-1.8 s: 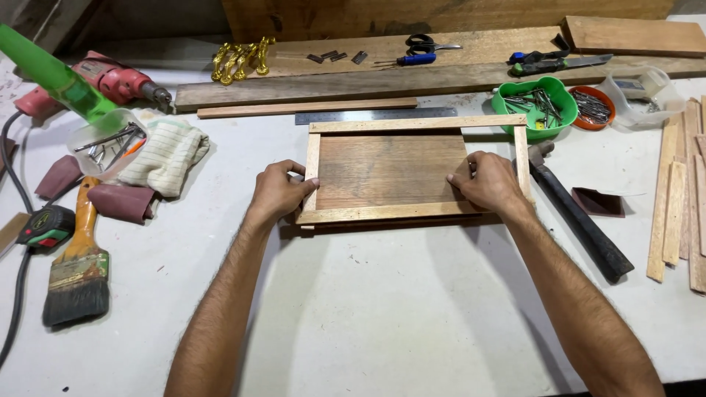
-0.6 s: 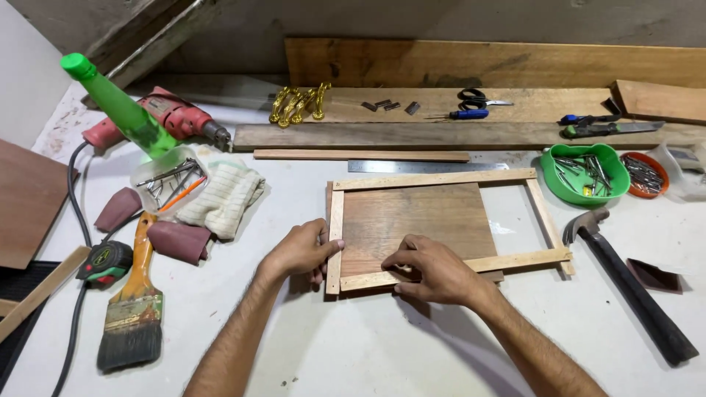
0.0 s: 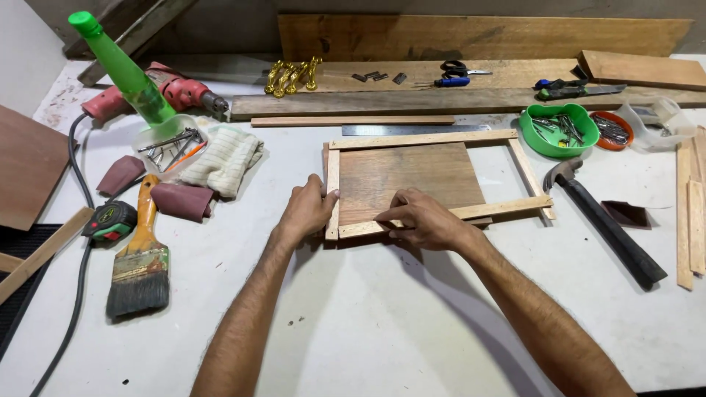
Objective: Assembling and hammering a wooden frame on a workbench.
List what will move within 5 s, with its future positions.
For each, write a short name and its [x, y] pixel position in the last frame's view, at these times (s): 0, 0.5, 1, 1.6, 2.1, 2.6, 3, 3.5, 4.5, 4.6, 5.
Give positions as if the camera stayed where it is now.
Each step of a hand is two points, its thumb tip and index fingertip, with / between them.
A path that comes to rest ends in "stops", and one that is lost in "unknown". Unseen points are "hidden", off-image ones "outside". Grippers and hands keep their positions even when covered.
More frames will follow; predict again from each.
left hand: [336, 192]/[322, 193] [335, 187]/[320, 181] [336, 183]/[321, 185] [337, 183]/[323, 185] [338, 183]/[326, 186] [339, 184]/[327, 189] [340, 187]/[327, 193] [339, 187]/[326, 190] [398, 162]/[376, 145] [420, 155]/[404, 139] [427, 130]/[433, 126]
right hand: [388, 239]/[378, 220] [385, 238]/[372, 220] [383, 240]/[370, 219] [379, 239]/[369, 220] [378, 238]/[370, 218] [380, 235]/[370, 216] [379, 235]/[367, 217] [375, 234]/[366, 215] [450, 209]/[451, 189] [473, 198]/[476, 180] [492, 131]/[492, 127]

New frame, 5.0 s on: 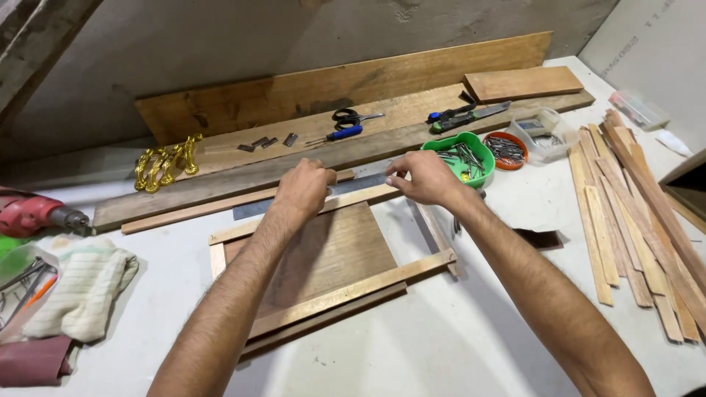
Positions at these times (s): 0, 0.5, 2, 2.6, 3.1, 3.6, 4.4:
steel ruler: [336, 187] [333, 182] [423, 229] [452, 277] [450, 266] [450, 268] [378, 281]
left hand: [325, 190]/[331, 184] [325, 193]/[314, 184] [401, 180]/[373, 144] [433, 234]/[413, 216] [428, 223]/[410, 210] [425, 223]/[409, 210] [350, 235]/[331, 214]
right hand: [388, 180]/[388, 174] [375, 180]/[369, 162] [429, 247]/[426, 247] [456, 282]/[456, 292] [462, 278]/[460, 285] [451, 289]/[454, 244] [378, 309]/[381, 260]

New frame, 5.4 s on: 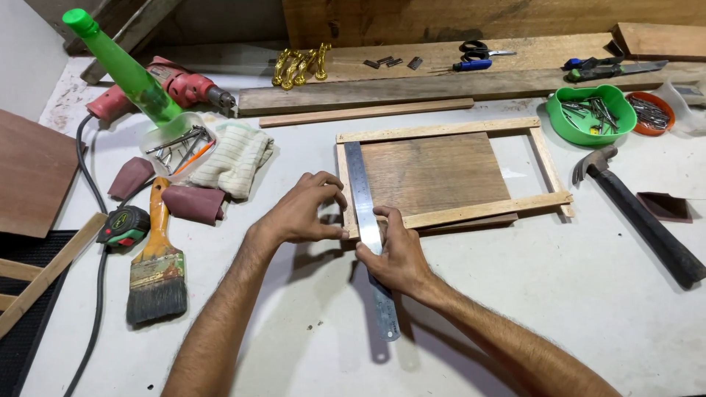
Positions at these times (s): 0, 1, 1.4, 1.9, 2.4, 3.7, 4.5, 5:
light wooden frame: [450, 174] [445, 173] [447, 171] [446, 172] [436, 172] stops
steel ruler: [370, 232] [365, 235] [364, 234] [376, 227] [306, 207] [266, 207] stops
left hand: [342, 241]/[340, 210] [344, 234]/[336, 212] [344, 234]/[336, 212] [344, 233]/[334, 211] [297, 180]/[283, 164] [433, 153]/[424, 153] [668, 105]/[659, 96] [650, 103]/[641, 95]
right hand: [364, 245]/[377, 212] [357, 247]/[371, 213] [357, 248]/[371, 214] [369, 241]/[384, 206] [291, 222]/[311, 182] [492, 184]/[496, 167] [682, 134]/[675, 135] [643, 124]/[652, 123]

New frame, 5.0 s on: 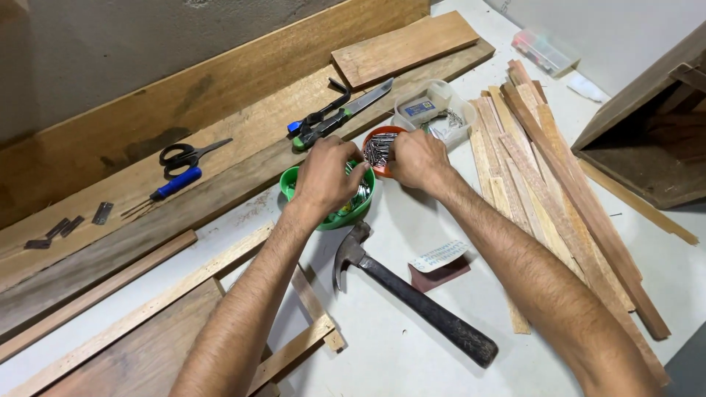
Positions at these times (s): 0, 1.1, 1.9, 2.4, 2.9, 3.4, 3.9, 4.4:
light wooden frame: [176, 364] [176, 364] [176, 364] [176, 364] [197, 341] [199, 334] [201, 332] [204, 328]
black-handled claw hammer: [413, 298] [413, 298] [369, 346] outside outside outside outside outside
small metal nail: hidden [372, 240] outside outside outside outside outside outside
left hand: [367, 168]/[357, 160] [362, 243]/[357, 237] outside/[153, 392] outside outside outside outside outside
right hand: [388, 171]/[396, 163] [373, 252]/[381, 236] [311, 336]/[333, 323] outside outside outside outside outside

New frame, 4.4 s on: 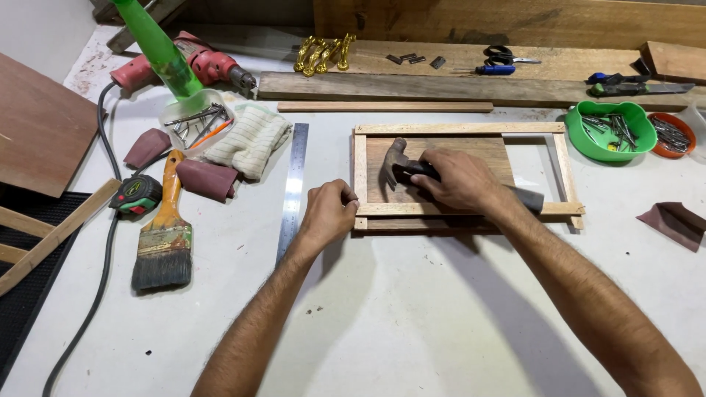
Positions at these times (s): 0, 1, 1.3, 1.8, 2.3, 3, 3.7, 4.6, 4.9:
black-handled claw hammer: [458, 182] [452, 176] [452, 176] [457, 174] [451, 209] [450, 215] [451, 213] [431, 207] [422, 206]
right hand: [416, 181]/[425, 169] [438, 137]/[433, 127] [431, 135]/[431, 122] [409, 174]/[413, 159] [405, 215]/[406, 187] [400, 227]/[416, 207] [399, 228]/[416, 207] [400, 207]/[399, 180] [403, 203]/[399, 190]

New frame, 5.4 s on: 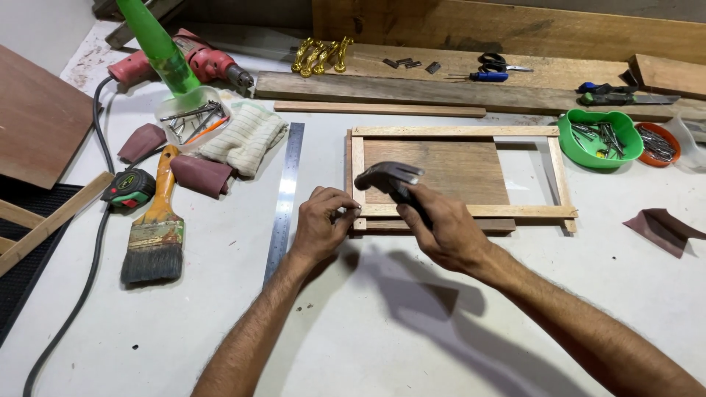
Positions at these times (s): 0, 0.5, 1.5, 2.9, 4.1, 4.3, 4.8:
black-handled claw hammer: [417, 206] [421, 226] [432, 207] [432, 215] [561, 241] [637, 283] [694, 330]
left hand: [357, 212]/[355, 209] [355, 215]/[355, 206] [357, 224]/[353, 210] [357, 227]/[355, 213] [450, 211]/[447, 191] [544, 246]/[559, 205] [598, 275]/[624, 258]
right hand: [403, 209]/[398, 189] [398, 222]/[396, 210] [416, 207]/[410, 189] [417, 220]/[413, 213] [539, 232]/[537, 223] [599, 261]/[605, 246] [642, 288]/[657, 273]

